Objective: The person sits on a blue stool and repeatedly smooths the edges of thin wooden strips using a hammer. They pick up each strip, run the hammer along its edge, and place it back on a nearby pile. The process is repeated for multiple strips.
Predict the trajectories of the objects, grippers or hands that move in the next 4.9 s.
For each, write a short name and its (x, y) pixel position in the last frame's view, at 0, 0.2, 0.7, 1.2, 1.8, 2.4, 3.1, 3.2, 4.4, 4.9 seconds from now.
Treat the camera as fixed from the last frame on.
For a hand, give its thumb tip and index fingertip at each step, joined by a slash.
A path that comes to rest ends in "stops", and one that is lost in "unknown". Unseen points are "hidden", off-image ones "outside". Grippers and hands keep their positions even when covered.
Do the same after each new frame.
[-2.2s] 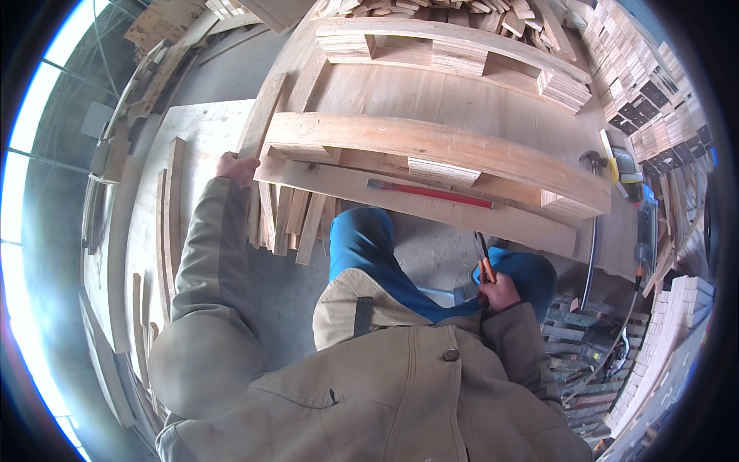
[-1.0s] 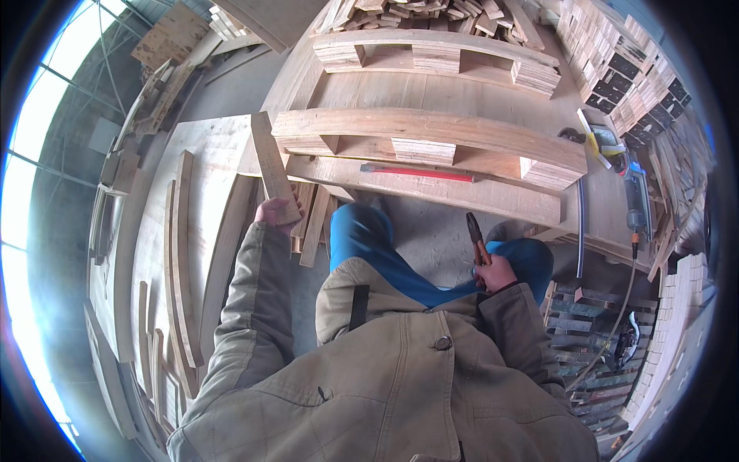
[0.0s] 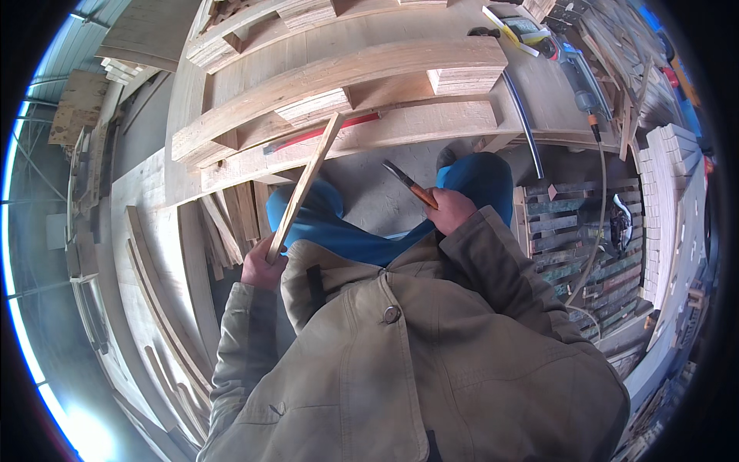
thin wooden strip: (306, 182) (318, 191) (322, 191) (328, 193) (326, 194) (325, 195) (331, 194) (333, 194) (356, 170) (356, 167)
orange-handled pliers: (415, 188) (413, 187) (411, 186) (402, 186) (401, 181) (398, 180) (401, 184) (403, 184) (405, 159) (408, 157)
left hand: (283, 260)/(280, 234) (284, 259)/(279, 229) (289, 259)/(284, 230) (295, 264)/(296, 236) (292, 264)/(293, 235) (291, 263)/(294, 233) (293, 262)/(295, 232) (294, 261)/(297, 231) (331, 250)/(331, 220) (331, 248)/(332, 219)
right hand: (429, 208)/(430, 199) (427, 206)/(428, 191) (427, 203)/(426, 189) (421, 205)/(418, 190) (419, 202)/(416, 186) (417, 199)/(416, 187) (407, 208)/(417, 202) (406, 208)/(416, 203) (398, 188)/(406, 190) (404, 187)/(410, 187)

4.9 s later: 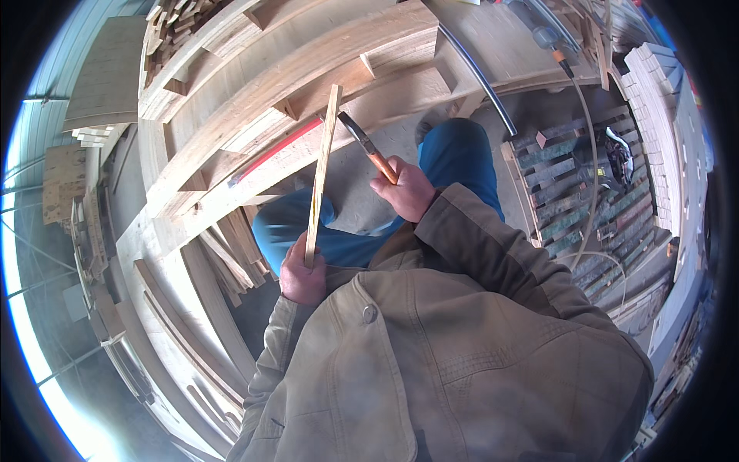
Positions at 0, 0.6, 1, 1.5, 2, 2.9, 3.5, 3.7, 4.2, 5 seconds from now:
thin wooden strip: (321, 173) (333, 167) (341, 161) (344, 161) (348, 163) (344, 168) (345, 168) (343, 168) (336, 166) (331, 166)
orange-handled pliers: (369, 149) (370, 137) (369, 133) (370, 131) (371, 132) (388, 148) stops
left hand: (318, 259)/(311, 231) (327, 254)/(320, 225) (334, 249)/(323, 219) (337, 251)/(326, 220) (337, 253)/(330, 221) (335, 255)/(335, 237) (339, 256)/(337, 241) stops
right hand: (373, 181)/(380, 178) (361, 170)/(358, 169) (354, 163)/(352, 171) (351, 168)/(350, 170) (357, 177)/(353, 168) (382, 182)/(388, 177) (394, 182)/(392, 173) (397, 183)/(393, 173) (411, 177)/(403, 151) (409, 179)/(403, 161)

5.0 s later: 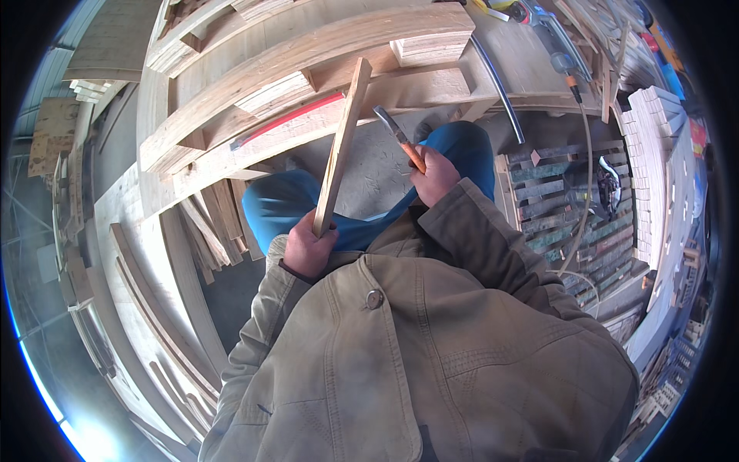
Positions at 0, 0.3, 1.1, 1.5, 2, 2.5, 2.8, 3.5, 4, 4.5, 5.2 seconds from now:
thin wooden strip: (339, 144) (337, 145) (267, 132) (240, 107) (258, 33) (282, 16) (328, 14) (341, 15) (318, 127) (302, 180) (311, 183)
orange-handled pliers: (402, 140) (403, 140) (410, 134) (410, 135) (415, 140) (412, 143) (410, 143) (407, 143) (406, 140) (392, 154) (381, 167)
left hand: (334, 232)/(331, 224) (329, 237)/(328, 220) (184, 207)/(181, 193) (111, 159)/(110, 139) (146, 20)/(168, 8) outside (334, 44)/(327, 18) (364, 61)/(355, 37) (296, 180)/(286, 167) (289, 229)/(286, 212) (292, 226)/(290, 214)
right hand: (413, 170)/(409, 152) (413, 167)/(411, 155) (415, 165)/(416, 158) (414, 165)/(416, 159) (421, 170)/(419, 161) (416, 169)/(415, 161) (414, 168)/(413, 159) (414, 166)/(414, 158) (414, 166)/(413, 157) (414, 175)/(409, 165) (411, 184)/(401, 171)

